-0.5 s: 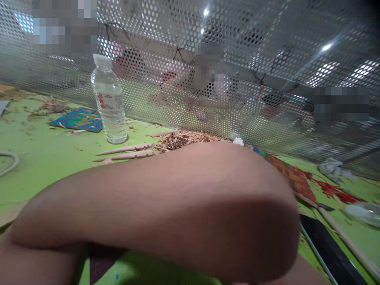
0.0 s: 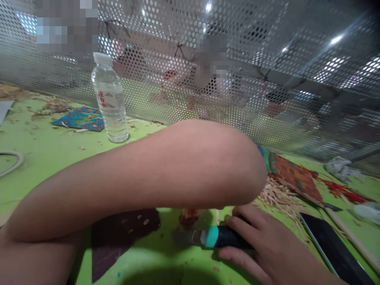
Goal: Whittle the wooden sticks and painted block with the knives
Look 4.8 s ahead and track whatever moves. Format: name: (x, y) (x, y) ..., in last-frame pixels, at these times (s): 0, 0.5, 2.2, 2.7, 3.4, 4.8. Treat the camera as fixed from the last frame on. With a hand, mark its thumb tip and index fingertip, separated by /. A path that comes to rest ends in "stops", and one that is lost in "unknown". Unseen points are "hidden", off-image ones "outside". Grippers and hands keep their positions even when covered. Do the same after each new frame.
wooden block with red paint marks: hidden (197, 199) hidden (221, 205) (201, 185) (199, 180)
black and teal utility knife: (218, 237) (217, 239) (282, 222) (271, 236) (273, 198) (244, 202)
right hand: (220, 251)/(224, 234) (217, 254)/(223, 235) (275, 228)/(260, 217) (274, 251)/(249, 227) (277, 209)/(257, 186) (248, 206)/(235, 196)

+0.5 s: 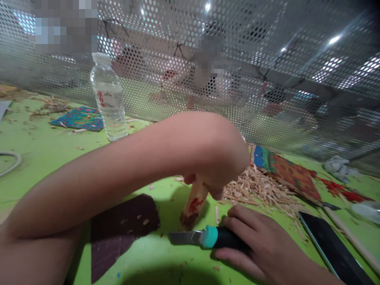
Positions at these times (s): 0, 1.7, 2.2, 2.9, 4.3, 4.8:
wooden block with red paint marks: (197, 199) hidden (221, 204) (201, 185) (199, 180) (200, 182)
black and teal utility knife: (217, 238) (281, 221) (270, 235) (272, 197) (243, 201) (257, 194)
right hand: (217, 254)/(223, 234) (274, 227)/(259, 216) (273, 250)/(249, 226) (276, 208)/(256, 185) (248, 205)/(234, 195) (245, 201)/(243, 200)

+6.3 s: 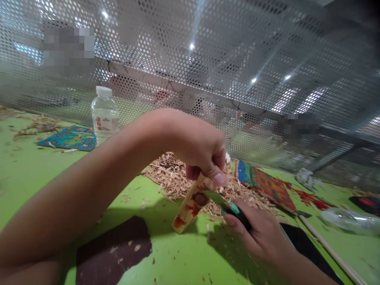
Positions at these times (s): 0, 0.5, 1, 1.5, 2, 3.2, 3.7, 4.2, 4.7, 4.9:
black and teal utility knife: (237, 211) (234, 220) (226, 218) (220, 222) (227, 220) (221, 218) (215, 237) (212, 235) (220, 225) (220, 227)
left hand: (224, 183)/(208, 190) (220, 183)/(208, 190) (227, 185)/(207, 191) (224, 183)/(208, 190) (226, 185)/(208, 189) (225, 178)/(216, 183) (220, 178)/(213, 189) (221, 177)/(206, 183) stops
right hand: (225, 215)/(231, 221) (225, 223)/(232, 230) (216, 222)/(225, 230) (212, 224)/(221, 231) (219, 225)/(231, 228) (212, 220)/(220, 231) (206, 244)/(216, 258) (205, 237)/(216, 250) (211, 229)/(222, 243) (209, 230)/(216, 243)

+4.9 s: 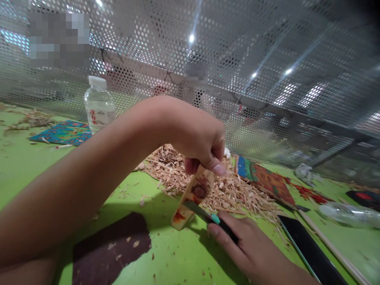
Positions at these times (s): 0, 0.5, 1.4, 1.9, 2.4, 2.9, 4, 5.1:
black and teal utility knife: (219, 222) (221, 234) (217, 220) (220, 217) (219, 225) (223, 218) (234, 222) (242, 249)
right hand: (208, 225)/(215, 238) (212, 246)/(223, 255) (212, 231)/(212, 219) (214, 226)/(215, 212) (214, 238)/(216, 223) (216, 226)/(223, 218) (223, 225)/(234, 236) (224, 230)/(247, 281)

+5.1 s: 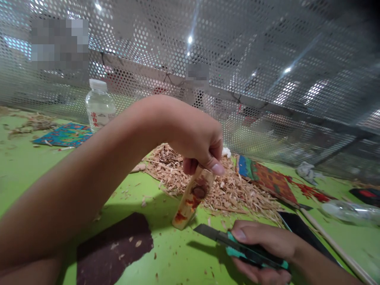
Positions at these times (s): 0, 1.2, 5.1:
black and teal utility knife: (245, 249) (273, 220) (307, 189)
right hand: (227, 230)/(250, 281) (279, 241)/(271, 228) (337, 227)/(309, 203)

